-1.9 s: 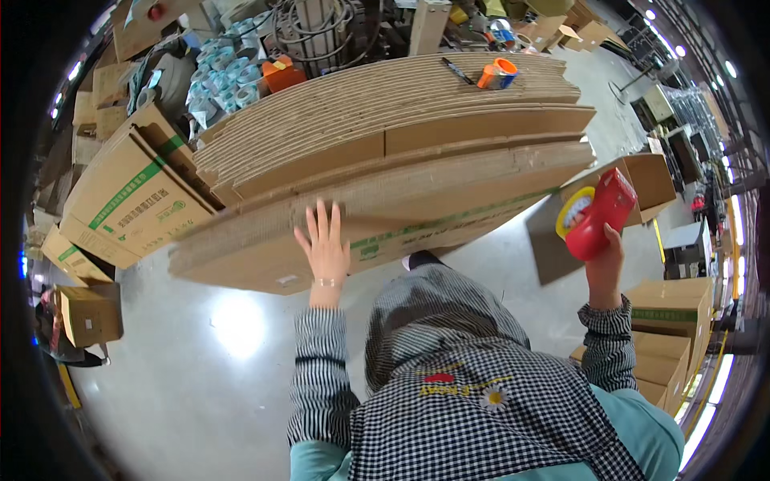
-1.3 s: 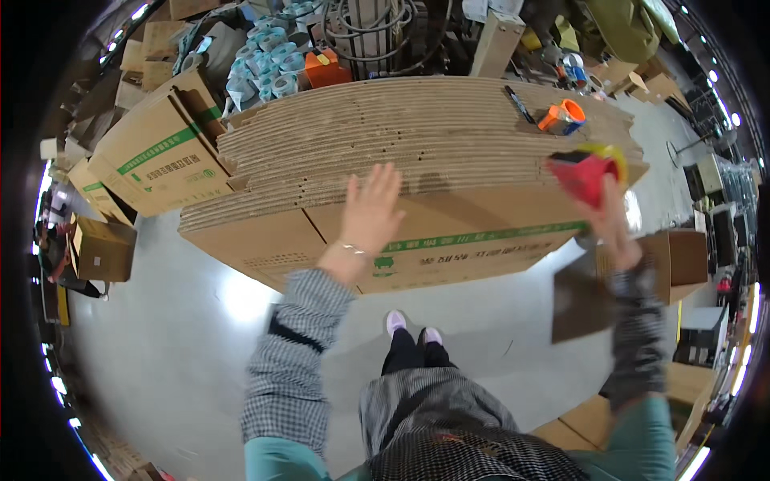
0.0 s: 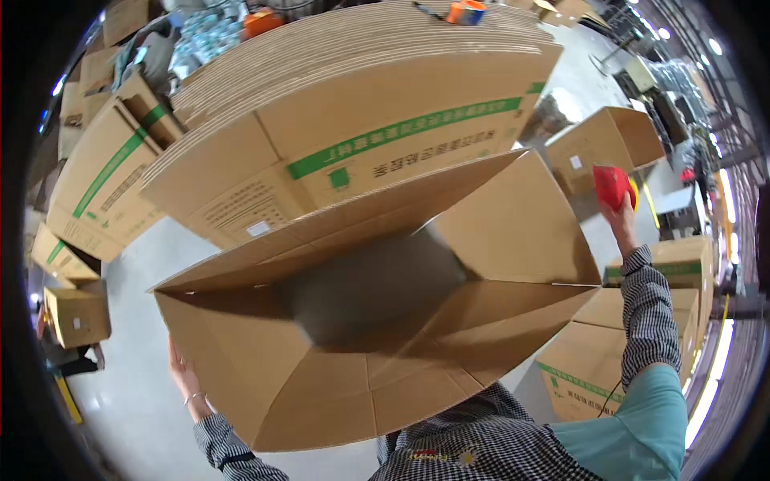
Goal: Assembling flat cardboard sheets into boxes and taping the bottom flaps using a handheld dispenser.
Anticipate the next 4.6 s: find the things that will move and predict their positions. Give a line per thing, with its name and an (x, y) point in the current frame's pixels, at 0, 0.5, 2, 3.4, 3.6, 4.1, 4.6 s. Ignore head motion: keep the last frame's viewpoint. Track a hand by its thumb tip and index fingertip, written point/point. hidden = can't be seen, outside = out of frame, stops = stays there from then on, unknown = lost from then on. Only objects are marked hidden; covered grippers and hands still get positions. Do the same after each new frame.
red tape dispenser with yellow tape: (614, 189) (525, 270) (409, 302) (440, 385) (417, 386) (352, 368) (324, 325)
green-striped cardboard box: (379, 307) (427, 295) (381, 287) (399, 303) (384, 301) (331, 320) (335, 310)
left hand: (189, 358)/(168, 337) (264, 343)/(255, 314) (380, 287)/(384, 277) (403, 317)/(388, 290) (406, 318)/(389, 291) (317, 356)/(333, 351) (269, 330)/(250, 319)
right hand: (599, 204)/(607, 193) (499, 290)/(499, 280) (413, 321)/(410, 303) (433, 377)/(438, 379) (417, 384)/(424, 382) (368, 386)/(363, 358) (327, 328)/(338, 310)

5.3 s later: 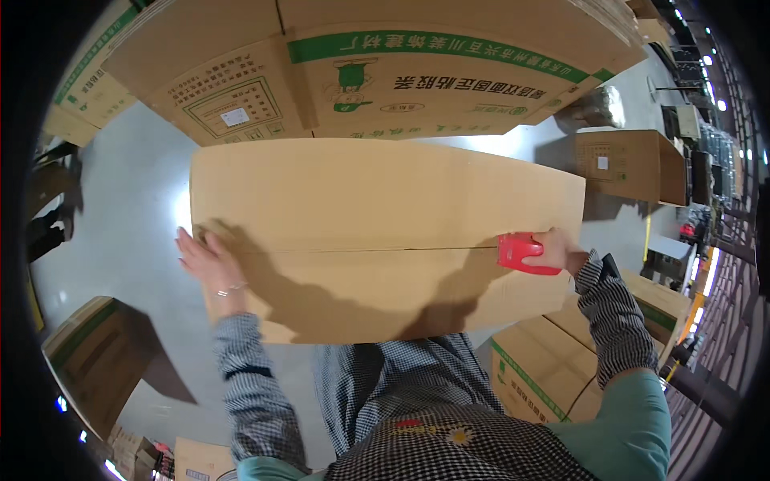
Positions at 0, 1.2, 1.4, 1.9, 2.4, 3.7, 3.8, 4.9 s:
red tape dispenser with yellow tape: (527, 253) (534, 259) (535, 265) (539, 415) hidden outside outside (503, 243)
green-striped cardboard box: (391, 247) (438, 230) (438, 226) (448, 305) (510, 429) hidden hidden (521, 381)
green-striped cardboard box: (355, 72) (355, 72) (355, 72) (355, 72) (355, 72) (396, 93) (395, 98) (341, 245)
left hand: (226, 229)/(200, 227) (389, 256)/(366, 224) (259, 251)/(231, 243) (229, 202)/(217, 196) (462, 364)/(467, 340) (393, 173)/(390, 163) (383, 196)/(380, 185) (207, 273)/(193, 235)
right hand: (528, 263)/(539, 248) (525, 266)/(531, 269) (525, 274)/(529, 273) (529, 417)/(530, 413) unknown

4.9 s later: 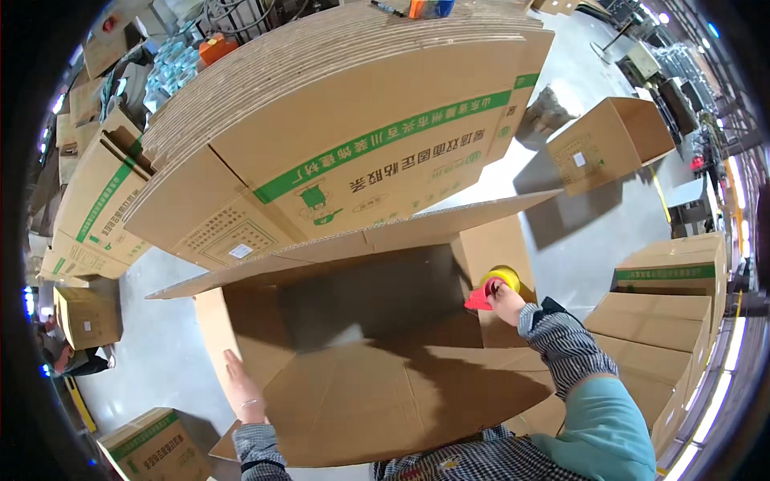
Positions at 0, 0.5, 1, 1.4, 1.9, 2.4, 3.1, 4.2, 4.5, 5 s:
red tape dispenser with yellow tape: (492, 290) (460, 171) (449, 280) (383, 344) (372, 344) (364, 338) (379, 326) (400, 407) (371, 422) (275, 356)
green-striped cardboard box: (367, 331) (375, 340) (383, 320) (371, 327) (361, 324) (359, 316) (371, 312) (362, 318) stops
left hand: (252, 370)/(236, 345) (303, 387)/(292, 370) (331, 347)/(318, 324) (342, 321)/(337, 299) (346, 327)/(345, 327) (344, 318)/(340, 309) (357, 224)/(349, 217) (365, 334)/(349, 306) (311, 374)/(335, 372) (226, 350)/(231, 345)
right hand: (500, 303)/(502, 294) (466, 207)/(472, 177) (465, 305)/(459, 288) (390, 356)/(383, 339) (377, 358)/(373, 347) (374, 355)/(369, 344) (380, 332)/(388, 331) (394, 402)/(400, 395) (375, 441)/(382, 424) (278, 370)/(286, 349)

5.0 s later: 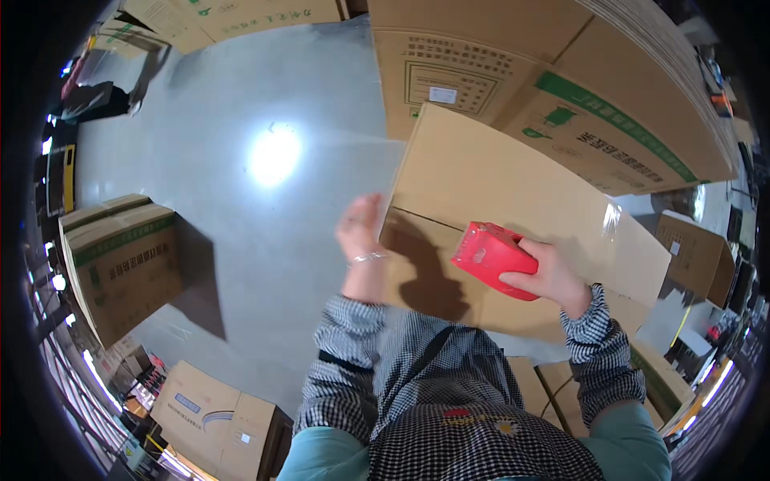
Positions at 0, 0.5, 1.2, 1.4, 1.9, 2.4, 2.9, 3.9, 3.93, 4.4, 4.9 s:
red tape dispenser with yellow tape: (497, 260) (506, 253) (628, 301) (665, 315) (638, 314) (640, 248) (505, 358) (699, 91) (694, 89) (678, 115) (724, 270)
green-striped cardboard box: (517, 234) (518, 248) (532, 259) (558, 263) (511, 238) (443, 344) hidden hidden hidden hidden hidden
green-striped cardboard box: (547, 96) (547, 96) (547, 96) (547, 96) (547, 96) (547, 96) (547, 96) (556, 99) (557, 100) (551, 159) (492, 229)
left hand: (373, 202)/(384, 199) (389, 181)/(369, 179) (586, 260)/(582, 231) (587, 258)/(585, 233) (528, 246)/(510, 231) (311, 476)/(315, 474) unknown
right hand: (505, 283)/(514, 258) (513, 267)/(530, 255) (631, 309)/(637, 301) (662, 319)/(664, 311) (638, 287)/(634, 289) (623, 253)/(617, 248) (505, 369)/(509, 350) (695, 114)/(704, 100) (692, 113)/(701, 98) (677, 143)/(684, 131) (710, 271)/(715, 267)

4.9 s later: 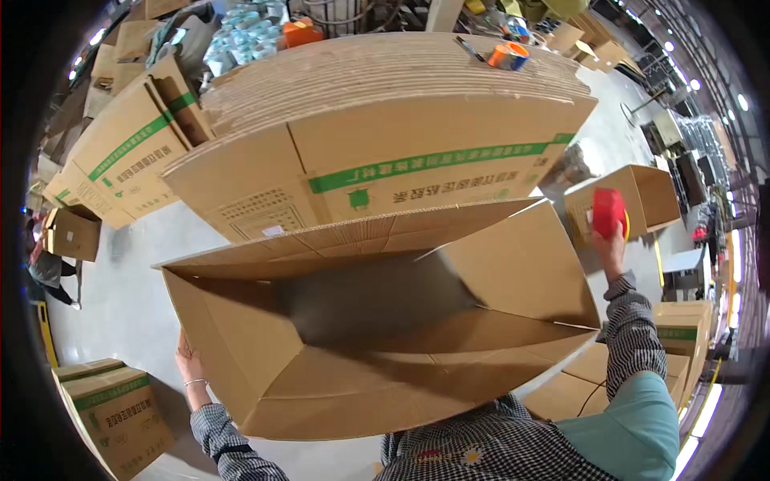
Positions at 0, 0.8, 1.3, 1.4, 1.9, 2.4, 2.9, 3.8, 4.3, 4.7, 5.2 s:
red tape dispenser with yellow tape: (609, 214) (572, 160) (479, 276) (485, 273) (408, 321) (407, 317) (440, 308) (450, 418) (414, 411) (358, 357) (355, 317)
green-striped cardboard box: (379, 319) (391, 327) (401, 331) (404, 317) (398, 310) (398, 304) (409, 303) (403, 313) (393, 308) (393, 308) (392, 298)
left hand: (197, 346)/(182, 329) (335, 336)/(317, 319) (383, 393)/(371, 378) (379, 347)/(369, 328) (380, 301)/(378, 302) (390, 300)/(388, 284) (419, 220)/(419, 213) (406, 325)/(392, 296) (372, 329)/(373, 319) (320, 340)/(339, 340) (277, 329)/(263, 321)
right hand: (590, 230)/(597, 221) (555, 186)/(573, 173) (498, 289)/(495, 278) (498, 288)/(494, 279) (413, 343)/(417, 329) (405, 341)/(411, 325) (437, 319)/(440, 312) (448, 416)/(453, 415) (416, 412)/(417, 405) (370, 379)/(374, 355) (342, 330)/(354, 314)

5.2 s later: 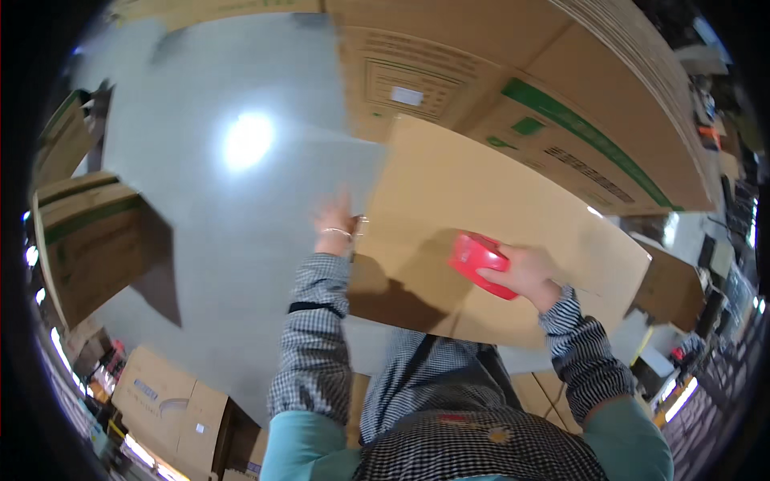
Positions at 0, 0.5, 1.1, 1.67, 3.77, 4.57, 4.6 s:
red tape dispenser with yellow tape: (484, 265) (598, 302) (625, 309) (615, 304) (647, 161) (659, 134) (660, 137)
green-striped cardboard box: (487, 240) (495, 260) (526, 267) (474, 253) (297, 471) stops
green-striped cardboard box: (523, 102) (523, 102) (523, 102) (523, 102) (523, 102) (508, 156) (508, 159)
left hand: (335, 214)/(317, 195) (342, 190)/(328, 197) (565, 269)/(561, 244) (562, 276)/(560, 250) (346, 223)/(302, 197) (573, 292)/(575, 289) (558, 311)/(560, 307)
right hand: (464, 275)/(478, 257) (592, 312)/(598, 295) (627, 317)/(629, 304) (609, 292)/(610, 289) (643, 178)/(646, 154) (644, 155)/(661, 144) (645, 159)/(662, 148)

